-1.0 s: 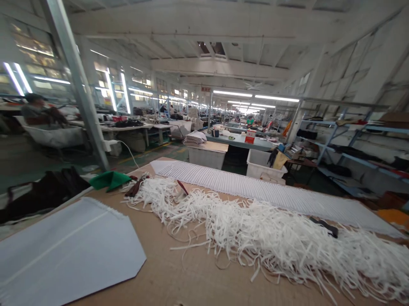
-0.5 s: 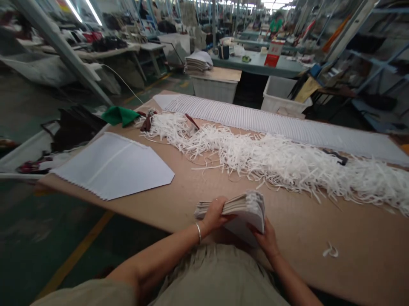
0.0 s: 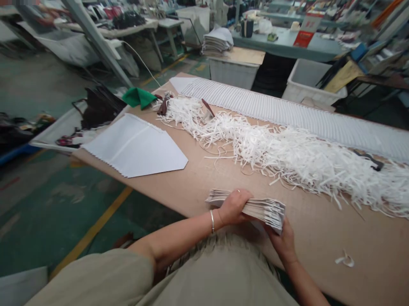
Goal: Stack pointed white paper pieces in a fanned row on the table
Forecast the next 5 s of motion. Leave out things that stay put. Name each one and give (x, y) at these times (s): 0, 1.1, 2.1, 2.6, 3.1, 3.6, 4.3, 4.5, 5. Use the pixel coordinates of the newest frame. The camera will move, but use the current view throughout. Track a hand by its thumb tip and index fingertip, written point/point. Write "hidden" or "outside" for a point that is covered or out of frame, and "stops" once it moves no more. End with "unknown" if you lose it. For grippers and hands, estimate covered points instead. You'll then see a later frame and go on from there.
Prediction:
stack of pointed white paper pieces: (251, 210) (242, 223) (243, 219) (241, 213) (240, 203) (234, 208) (229, 206) (225, 199) (226, 186)
pile of white paper strips: (281, 153) (281, 153) (281, 153) (281, 153) (281, 153) (281, 153) (262, 139) (263, 133) (231, 122)
left hand: (256, 220)/(253, 203) (216, 207)/(219, 193) (225, 207)/(224, 194) (226, 205)/(227, 194) (234, 195)/(230, 188) (230, 195)/(226, 194) (213, 205)/(212, 199) (211, 202)/(210, 198) (212, 201)/(211, 201)
right hand: (266, 225)/(273, 212) (260, 228)/(261, 214) (262, 224)/(264, 212) (259, 217)/(260, 207) (254, 210)/(255, 203) (251, 215)/(250, 215) (236, 149)/(238, 152) (238, 138)/(240, 140) (205, 145)/(207, 146)

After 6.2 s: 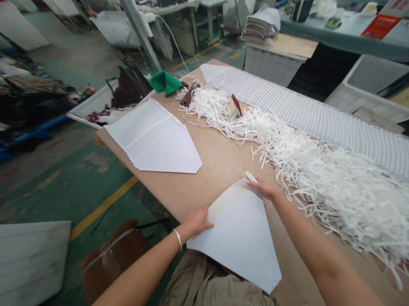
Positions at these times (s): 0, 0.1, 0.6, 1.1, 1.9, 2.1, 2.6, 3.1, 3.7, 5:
stack of pointed white paper pieces: (239, 231) (241, 230) (236, 232) (236, 232) (229, 223) (196, 195) (158, 162) (162, 160) stops
left hand: (212, 226)/(208, 215) (213, 226)/(207, 216) (196, 222)/(196, 229) (193, 226)/(198, 224) (198, 240)/(195, 224) (164, 208)/(167, 199) (129, 171)/(137, 168) (133, 163)/(134, 169) (135, 161)/(133, 169) (155, 154)/(156, 143)
right hand: (246, 185)/(246, 181) (245, 182)/(247, 181) (243, 182)/(247, 180) (248, 184)/(247, 184) (250, 196)/(248, 192) (217, 169)/(218, 167) (175, 137)/(177, 135) (173, 132)/(177, 134) (173, 132)/(176, 132) (159, 156)/(166, 144)

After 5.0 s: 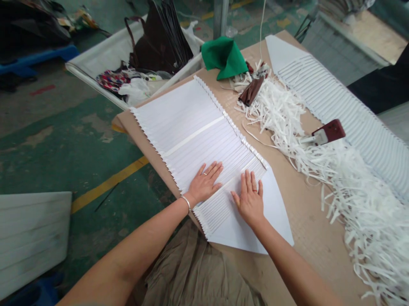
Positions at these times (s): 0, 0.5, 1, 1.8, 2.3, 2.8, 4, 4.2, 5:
stack of pointed white paper pieces: (243, 204) (243, 205) (242, 205) (245, 211) (244, 211) (243, 210) (252, 216) (252, 218) (257, 223)
left hand: (221, 184)/(224, 168) (211, 171)/(223, 166) (212, 172)/(223, 165) (212, 173)/(222, 165) (188, 189)/(198, 181) (188, 189)/(197, 181) (225, 188)/(232, 176) (224, 188)/(232, 176) unknown
right hand: (232, 194)/(240, 176) (251, 164)/(234, 160) (254, 170)/(235, 168) (243, 179)/(232, 174) (198, 206)/(196, 191) (198, 208)/(193, 194) (256, 190)/(238, 185) (258, 192)/(238, 190) (261, 191)/(241, 188)

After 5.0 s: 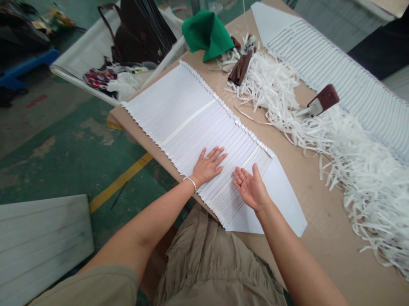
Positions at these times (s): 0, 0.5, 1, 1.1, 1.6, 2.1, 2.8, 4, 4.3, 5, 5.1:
stack of pointed white paper pieces: (253, 192) (255, 194) (261, 196) (261, 197) (262, 198) (266, 202) (269, 205) (281, 213) stops
right hand: (255, 163)/(236, 164) (272, 173)/(253, 173) (269, 175)/(251, 174) (270, 177)/(253, 176) (258, 193)/(262, 180) (273, 196)/(269, 183) (277, 206)/(279, 193) (269, 209)/(273, 195) (258, 210)/(265, 194) (277, 214)/(289, 199) (274, 216)/(285, 199)

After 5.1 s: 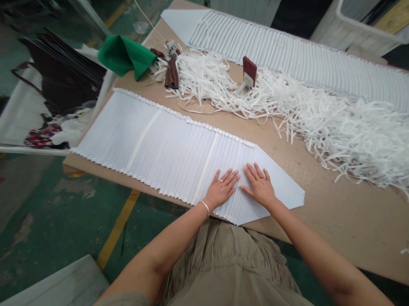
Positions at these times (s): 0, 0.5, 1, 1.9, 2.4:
stack of pointed white paper pieces: (247, 181) (253, 181) (256, 183) (257, 185) (260, 187)
left hand: (233, 189)/(238, 177) (242, 191)/(246, 179) (246, 193)/(251, 180) (256, 198)/(259, 185) (252, 198)/(253, 184)
right hand: (244, 187)/(247, 168) (248, 191)/(251, 172) (252, 194)/(254, 175) (261, 195)/(263, 176) (263, 193)/(266, 175)

